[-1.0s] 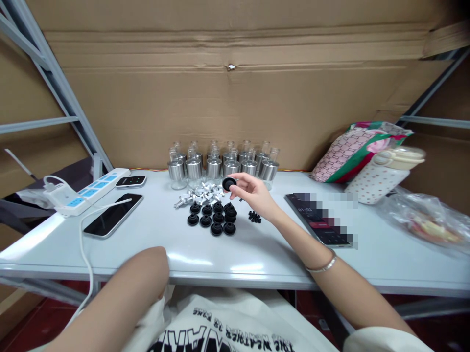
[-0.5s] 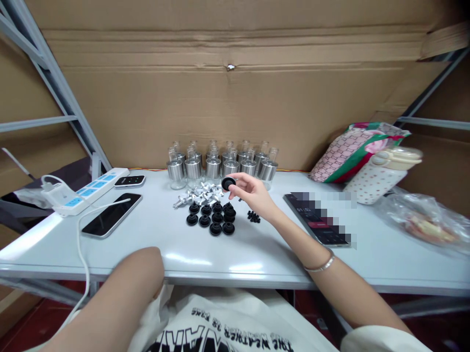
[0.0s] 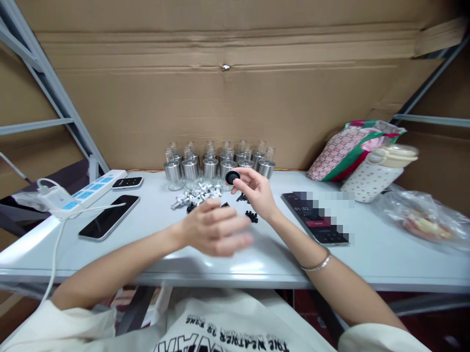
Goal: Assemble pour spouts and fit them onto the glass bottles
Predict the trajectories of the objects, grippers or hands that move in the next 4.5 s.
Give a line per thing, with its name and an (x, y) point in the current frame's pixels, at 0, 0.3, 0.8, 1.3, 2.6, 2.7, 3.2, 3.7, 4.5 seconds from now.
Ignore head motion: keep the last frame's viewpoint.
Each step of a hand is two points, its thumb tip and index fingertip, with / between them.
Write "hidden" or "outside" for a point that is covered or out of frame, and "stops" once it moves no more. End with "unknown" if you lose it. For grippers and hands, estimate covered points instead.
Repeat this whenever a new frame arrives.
black round stopper: (232, 177) (228, 183) (221, 190) (221, 194) (221, 200) (220, 200) (221, 203) (221, 199) (218, 200)
left hand: (230, 233)/(239, 230) (212, 190)/(212, 179) (218, 196)/(216, 195) (218, 199)/(216, 200) (217, 208)/(212, 206) (217, 209)/(212, 207) (217, 209)/(211, 208) (217, 203)/(214, 203) (218, 203)/(224, 193)
right hand: (233, 179)/(232, 173) (229, 185)/(228, 180) (222, 197)/(218, 186) (224, 201)/(219, 191) (227, 209)/(218, 197) (227, 209)/(219, 199) (228, 211)/(223, 203) (227, 207)/(219, 197) (227, 198)/(226, 200)

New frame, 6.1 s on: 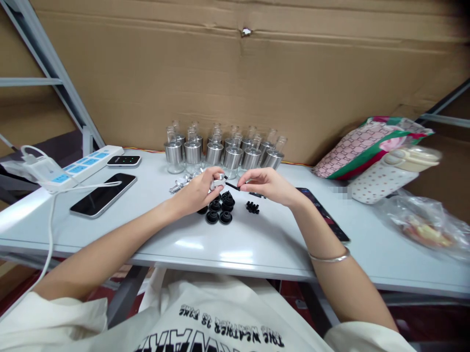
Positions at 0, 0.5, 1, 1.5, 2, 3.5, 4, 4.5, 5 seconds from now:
silver pour spout: (218, 182) (222, 190) (223, 193) (224, 191) (224, 191) (223, 190) (222, 191) stops
left hand: (220, 187)/(223, 174) (223, 194)/(229, 178) (223, 194)/(232, 185) (226, 194)/(225, 187) (232, 203)/(223, 191) (233, 202)/(224, 189) (232, 199)/(218, 189) (234, 204)/(217, 191) (228, 197)/(218, 193)
right hand: (240, 188)/(240, 189) (239, 197)/(238, 196) (236, 194)/(235, 191) (233, 187)/(234, 181) (234, 188)/(230, 183) (230, 190)/(229, 183) (227, 191)/(229, 184) (227, 193)/(230, 185) (227, 191)/(231, 188)

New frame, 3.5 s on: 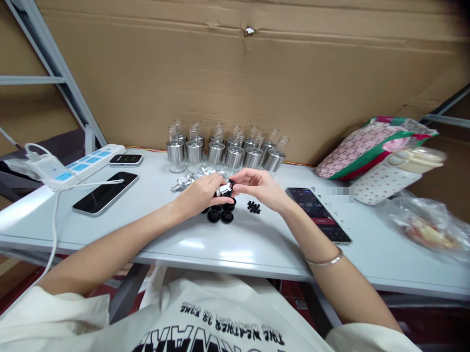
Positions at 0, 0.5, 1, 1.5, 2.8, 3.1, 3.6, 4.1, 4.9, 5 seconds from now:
silver pour spout: (225, 189) (223, 190) (224, 191) (223, 193) (225, 191) (225, 189) (222, 185) (217, 178) hidden hidden
thin black spout lever: (231, 184) (229, 185) (229, 186) (230, 190) (233, 190) (233, 186) (231, 182) (225, 175) (285, 149) (285, 150)
left hand: (234, 202)/(225, 188) (233, 198)/(219, 188) (235, 203)/(219, 191) (230, 196)/(220, 192) (233, 203)/(226, 189) (228, 194)/(228, 188) (225, 189)/(224, 183) (218, 184)/(217, 177) (229, 199)/(234, 188) (230, 202)/(234, 191)
right hand: (232, 189)/(231, 183) (229, 190)/(230, 184) (229, 192)/(231, 184) (229, 190)/(232, 187) (231, 193)/(232, 187) (232, 195)/(230, 183) (231, 187)/(231, 180) (223, 180)/(221, 172) (270, 150)/(282, 138) (271, 150)/(280, 143)

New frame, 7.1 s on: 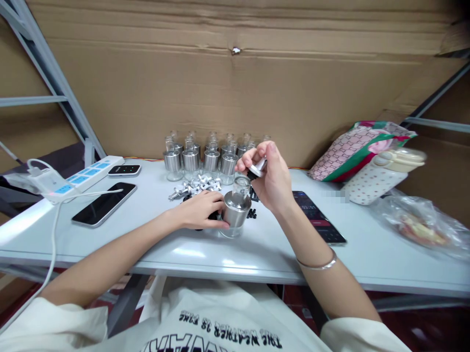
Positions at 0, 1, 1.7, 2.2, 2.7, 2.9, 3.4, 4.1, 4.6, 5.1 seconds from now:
black round stopper: hidden hidden (273, 163) (291, 154) (276, 150) (275, 149) stops
silver pour spout: hidden hidden (277, 153) (296, 148) (279, 144) (278, 143) stops
thin black spout lever: hidden hidden (285, 138) (304, 141) (282, 136) (281, 136) stops
glass bottle with steel sleeve: (235, 210) (237, 213) (239, 200) (276, 172) (270, 168) (268, 167) stops
silver pour spout: hidden hidden hidden hidden hidden hidden hidden hidden (220, 186) (220, 219)
left hand: (231, 228)/(224, 215) (233, 232)/(236, 197) (232, 228)/(231, 201) (232, 228)/(231, 211) (231, 223)/(232, 209) (231, 222)/(233, 208) (199, 188)/(211, 185) (202, 183)/(207, 186) (219, 185)/(206, 184) (220, 190)/(210, 196)
right hand: (272, 137)/(262, 156) (237, 178)/(245, 170) (242, 168)/(249, 157) (281, 154)/(290, 144) (267, 161)/(282, 147) (265, 166)/(279, 149) (260, 173)/(279, 154) (276, 157)/(282, 143) (225, 194)/(228, 195) (227, 190)/(233, 201)

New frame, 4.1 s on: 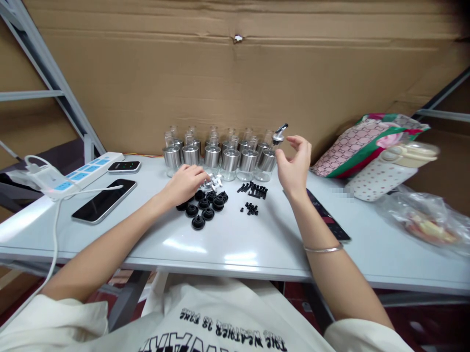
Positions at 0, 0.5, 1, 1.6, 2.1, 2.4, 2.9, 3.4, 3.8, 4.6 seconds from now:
silver pour spout: hidden (220, 183) (221, 216) (227, 208) (232, 201) (237, 204) (231, 199) (232, 199) (222, 200) (229, 194)
small black cap: (242, 209) (242, 209) (242, 209) (242, 209) (242, 209) (242, 209) (242, 209) (242, 209) (241, 209) (237, 189)
left hand: (202, 180)/(207, 182) (220, 182)/(206, 181) (220, 187)/(210, 193) (232, 216)/(233, 222) (222, 203)/(232, 210) (227, 210)/(236, 212) (231, 207)/(240, 205) (235, 218)/(235, 205) (228, 208)/(224, 199) (230, 211)/(228, 204)
right hand: (279, 152)/(285, 138) (226, 191)/(229, 191) (228, 187)/(234, 197) (231, 190)/(234, 195) (231, 201)/(224, 202) (230, 196)/(227, 196) (232, 187)/(231, 186) (231, 192)/(230, 190) (245, 210)/(242, 207) (237, 190)/(234, 188)

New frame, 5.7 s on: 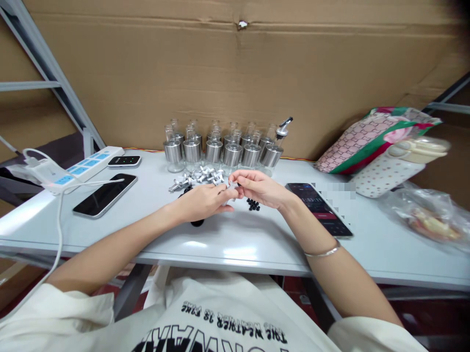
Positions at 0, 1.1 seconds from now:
silver pour spout: (232, 188) (238, 175)
left hand: (232, 206)/(234, 197) (219, 194)/(225, 191)
right hand: (236, 178)/(231, 183) (245, 162)/(243, 171)

